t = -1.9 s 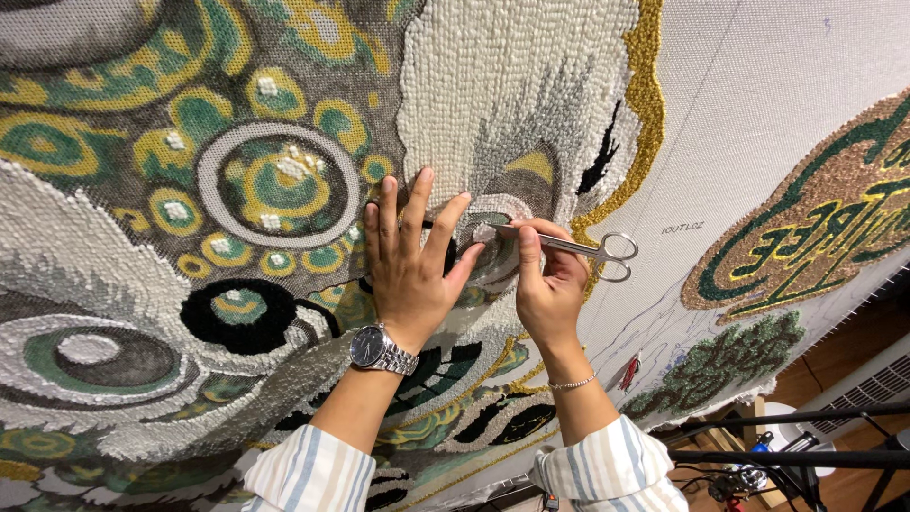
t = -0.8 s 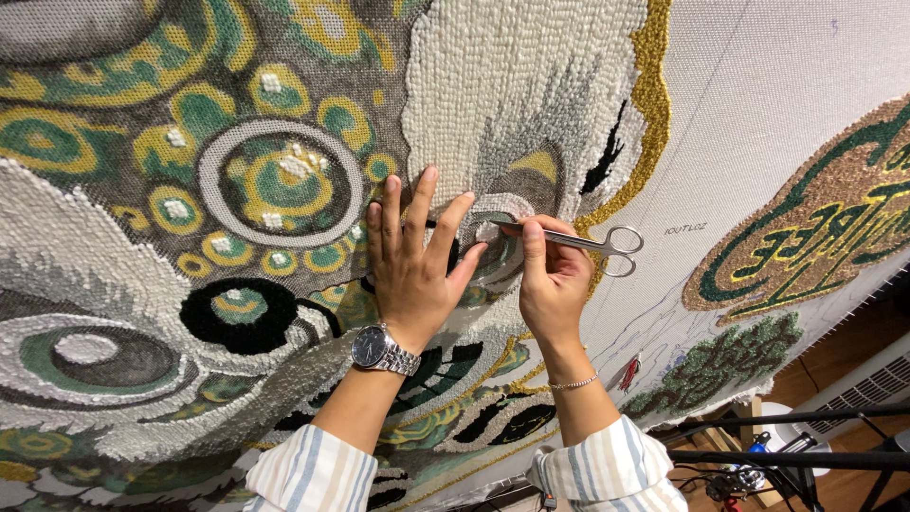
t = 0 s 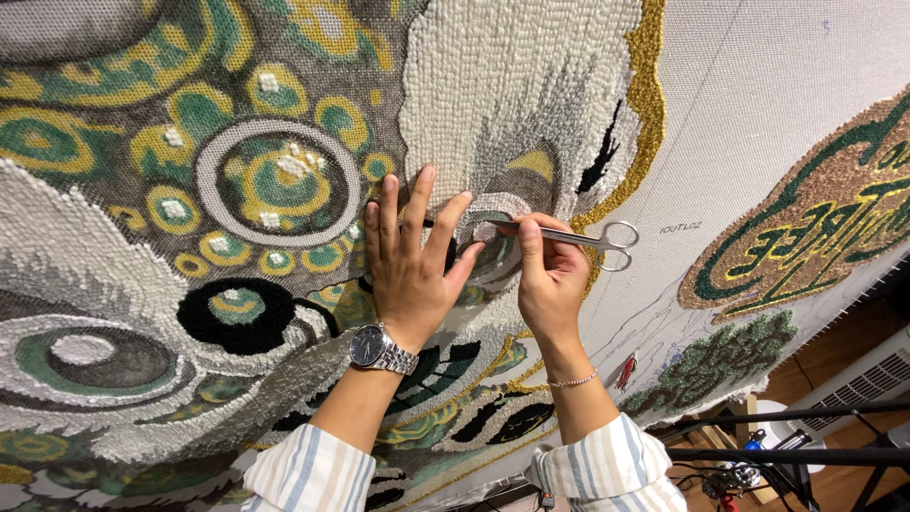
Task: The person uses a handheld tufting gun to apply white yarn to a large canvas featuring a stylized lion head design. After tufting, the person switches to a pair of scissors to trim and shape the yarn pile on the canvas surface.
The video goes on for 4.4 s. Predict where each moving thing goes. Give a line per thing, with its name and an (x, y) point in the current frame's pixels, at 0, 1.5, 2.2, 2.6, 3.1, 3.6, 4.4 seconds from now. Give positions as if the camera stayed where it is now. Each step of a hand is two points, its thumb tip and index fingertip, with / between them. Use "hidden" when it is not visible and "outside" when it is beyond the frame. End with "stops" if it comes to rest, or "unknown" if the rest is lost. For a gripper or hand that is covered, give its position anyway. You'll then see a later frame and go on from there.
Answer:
small metal scissors: (566, 238) (589, 251) (547, 234) (529, 236) (541, 228) (550, 228) (586, 241)
left hand: (480, 247)/(465, 194) (483, 240)/(465, 188) (481, 240)/(462, 189) (474, 226)/(472, 175) (469, 220)/(468, 165) (469, 219)/(469, 166) (485, 225)/(463, 163)
right hand: (529, 226)/(520, 221) (545, 230)/(543, 218) (502, 219)/(501, 205) (490, 213)/(493, 200) (496, 210)/(495, 200) (500, 208)/(498, 199) (547, 224)/(543, 211)

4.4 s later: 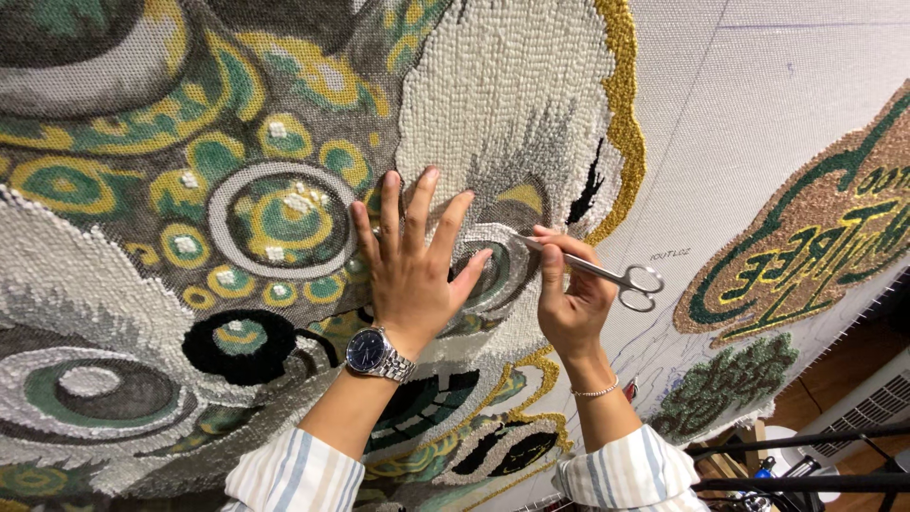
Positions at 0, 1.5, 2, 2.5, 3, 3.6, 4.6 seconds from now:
small metal scissors: (586, 266) (586, 262) (584, 281) (560, 268) (562, 268) (578, 270) (585, 273)
left hand: (488, 252)/(465, 194) (489, 259)/(487, 210) (498, 247)/(480, 210) (492, 256)/(501, 213) (500, 256)/(509, 212) (503, 254)/(511, 210) (512, 255)/(511, 208)
right hand: (548, 250)/(544, 238) (541, 241)/(538, 231) (547, 263)/(545, 252) (527, 250)/(529, 239) (531, 251)/(531, 240) (540, 250)/(540, 238) (545, 255)/(543, 244)

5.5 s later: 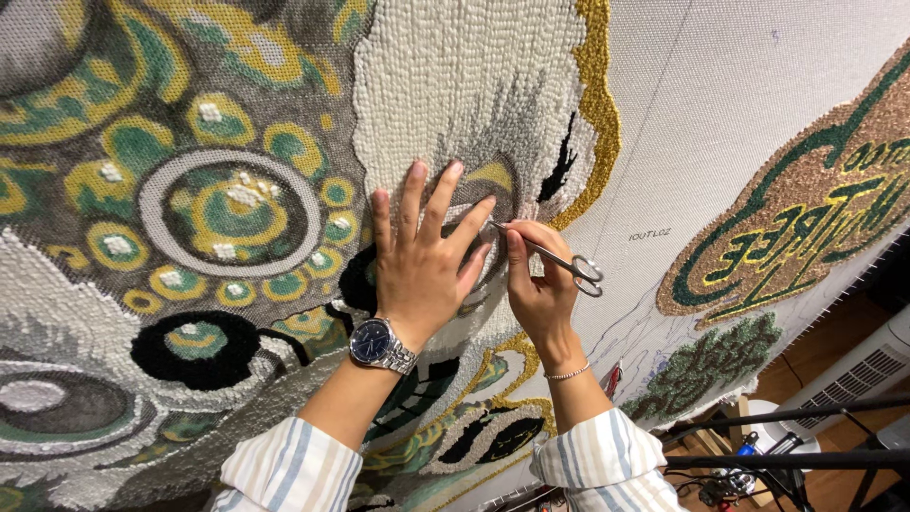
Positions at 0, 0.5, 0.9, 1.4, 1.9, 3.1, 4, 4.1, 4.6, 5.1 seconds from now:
small metal scissors: (550, 255) (557, 257) (571, 262) (573, 260) (568, 259) (559, 262) stops
right hand: (509, 237)/(512, 226) (516, 241)/(518, 231) (531, 242)/(528, 233) (527, 241)/(524, 230) (523, 239)/(522, 229) (518, 243)/(518, 232) stops

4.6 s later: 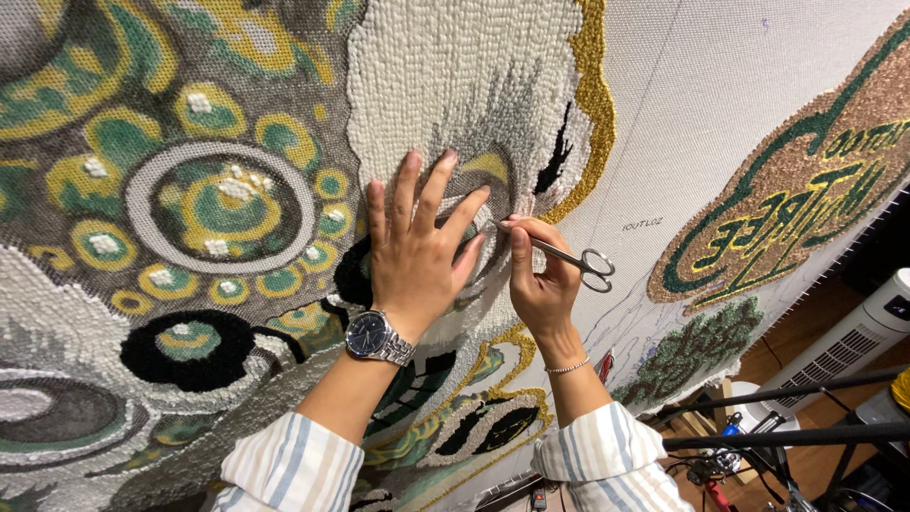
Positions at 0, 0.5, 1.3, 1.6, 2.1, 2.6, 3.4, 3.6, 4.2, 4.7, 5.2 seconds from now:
small metal scissors: (555, 252) (550, 252) (559, 251) (569, 250) (558, 249) (554, 251) (557, 254) (564, 259) (571, 259) (567, 256) (557, 250)

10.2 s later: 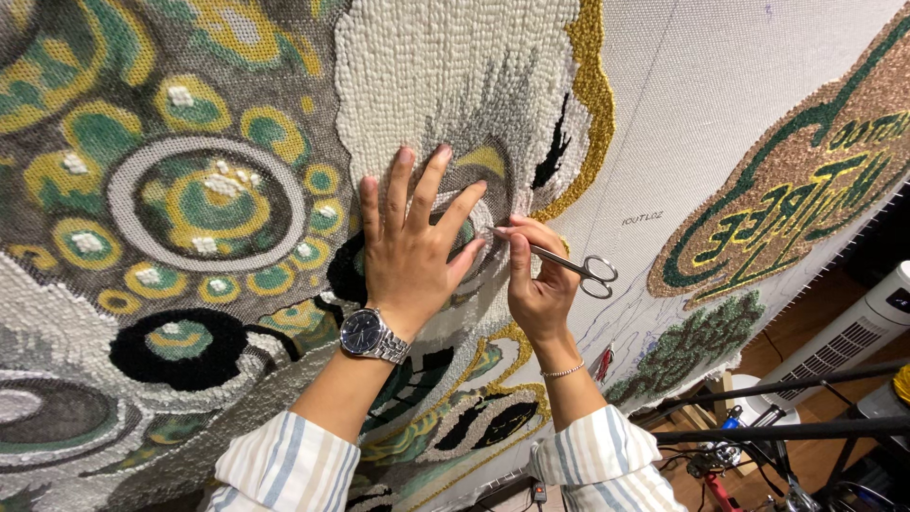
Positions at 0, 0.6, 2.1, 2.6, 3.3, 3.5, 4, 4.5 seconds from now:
left hand: (483, 242)/(481, 186) (481, 242)/(481, 186) (479, 244)/(482, 188) (482, 247)/(481, 188) (476, 245)/(467, 173) (477, 245)/(464, 172) (475, 245)/(461, 169) (462, 246)/(460, 170)

